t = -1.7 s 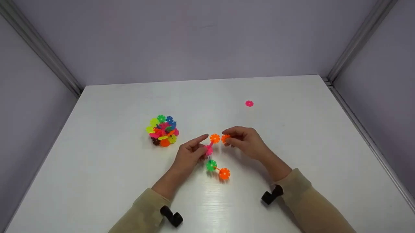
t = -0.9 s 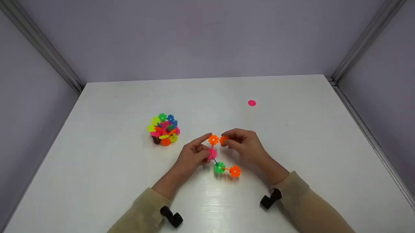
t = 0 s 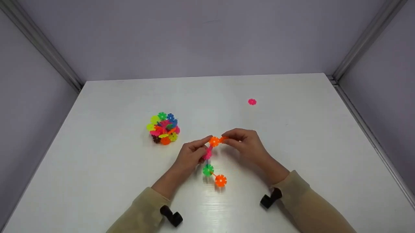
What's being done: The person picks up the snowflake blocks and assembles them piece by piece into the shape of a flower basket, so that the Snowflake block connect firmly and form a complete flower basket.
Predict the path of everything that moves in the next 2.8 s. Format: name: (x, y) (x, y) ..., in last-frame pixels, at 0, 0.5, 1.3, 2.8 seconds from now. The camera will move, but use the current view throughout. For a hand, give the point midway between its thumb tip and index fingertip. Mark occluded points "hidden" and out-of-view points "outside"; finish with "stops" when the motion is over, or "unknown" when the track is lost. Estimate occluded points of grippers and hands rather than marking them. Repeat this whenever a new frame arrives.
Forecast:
right hand: (223, 138) (222, 140) (227, 134) (250, 104)

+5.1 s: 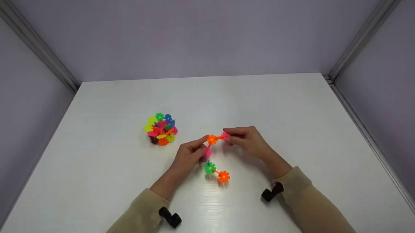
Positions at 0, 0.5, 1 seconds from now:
multicolored snowflake block chain: (209, 161) (208, 158) (208, 153)

